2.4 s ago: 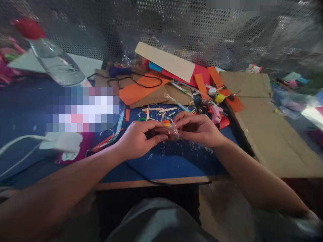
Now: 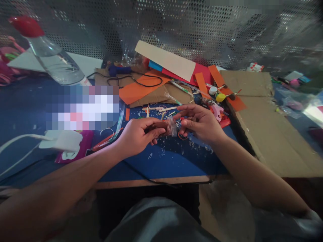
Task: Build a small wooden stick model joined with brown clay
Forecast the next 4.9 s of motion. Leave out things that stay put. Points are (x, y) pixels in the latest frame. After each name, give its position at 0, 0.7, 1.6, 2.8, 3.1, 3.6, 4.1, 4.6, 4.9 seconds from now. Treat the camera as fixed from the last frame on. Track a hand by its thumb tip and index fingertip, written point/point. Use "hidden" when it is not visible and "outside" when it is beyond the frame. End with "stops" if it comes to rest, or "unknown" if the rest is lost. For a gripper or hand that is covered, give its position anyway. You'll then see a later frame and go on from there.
left hand: (169, 130)/(169, 125) (168, 129)/(168, 125) (167, 132)/(169, 131) (168, 134)/(170, 132) (167, 135)/(170, 132) (169, 135)/(171, 132) (169, 133)/(168, 132) (169, 133)/(169, 131) (169, 133)/(170, 130)
right hand: (179, 123)/(176, 110) (179, 120)/(179, 115) (185, 108)/(187, 110) (185, 111)/(181, 123) (190, 106)/(190, 119) (183, 114)/(180, 115) (208, 97)/(190, 119) (184, 114)/(179, 116) (188, 114)/(179, 124)

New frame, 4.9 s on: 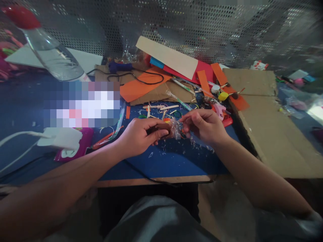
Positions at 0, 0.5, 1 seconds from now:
clear plastic packet of brown clay: (171, 130) (169, 147) (163, 144)
small ball of brown clay: hidden (185, 125) (178, 125)
left hand: (170, 132)/(171, 129) (172, 144)/(169, 149) (170, 143)/(165, 132)
right hand: (191, 113)/(181, 123) (193, 113)/(181, 122) (174, 132)/(171, 114)

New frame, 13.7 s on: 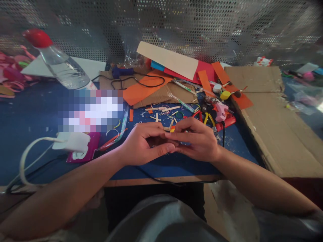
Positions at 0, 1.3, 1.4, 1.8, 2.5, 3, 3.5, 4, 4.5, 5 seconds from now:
left hand: (177, 148)/(173, 147) (179, 158)/(172, 157) (181, 163)/(173, 156) (181, 160)/(174, 155) (182, 156)/(170, 151) (180, 153)/(172, 150) (180, 153)/(170, 149) (177, 135)/(171, 150) (181, 144)/(176, 148) (178, 150)/(175, 148)
right hand: (170, 153)/(164, 136) (169, 162)/(160, 146) (169, 160)/(161, 147) (168, 158)/(162, 146) (167, 150)/(160, 141) (168, 149)/(163, 136) (169, 147)/(163, 138) (169, 149)/(165, 135) (170, 147)/(165, 133) (169, 150)/(162, 136)

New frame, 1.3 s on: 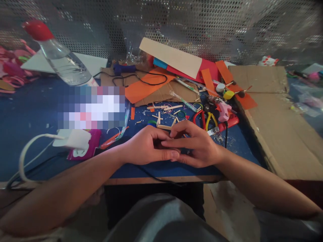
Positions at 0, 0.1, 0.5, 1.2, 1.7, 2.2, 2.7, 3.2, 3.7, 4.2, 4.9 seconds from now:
left hand: (182, 158)/(174, 157) (183, 163)/(175, 156) (184, 160)/(176, 154) (185, 156)/(172, 151) (182, 153)/(174, 150) (182, 153)/(172, 148) (180, 135)/(173, 150) (184, 144)/(178, 148) (181, 150)/(177, 148) (181, 152)/(173, 150) (186, 158)/(173, 151)
right hand: (171, 162)/(162, 145) (172, 160)/(164, 146) (170, 158)/(164, 145) (169, 150)/(163, 140) (170, 149)/(165, 136) (171, 146)/(165, 137) (171, 149)/(167, 134) (172, 147)/(168, 132) (171, 149)/(164, 135) (172, 155)/(164, 138) (169, 151)/(163, 144)

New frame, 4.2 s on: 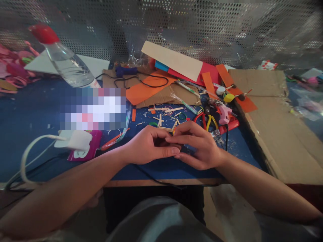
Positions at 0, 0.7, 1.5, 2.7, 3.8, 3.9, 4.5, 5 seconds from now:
left hand: (182, 154)/(175, 153) (187, 161)/(175, 153) (184, 159)/(178, 153) (182, 150)/(180, 145) (188, 158)/(176, 151) (189, 158)/(175, 152) (185, 159)/(178, 152) (185, 157)/(175, 152)
right hand: (174, 158)/(165, 140) (170, 154)/(164, 146) (170, 154)/(167, 148) (175, 143)/(175, 141) (171, 148)/(166, 143) stops

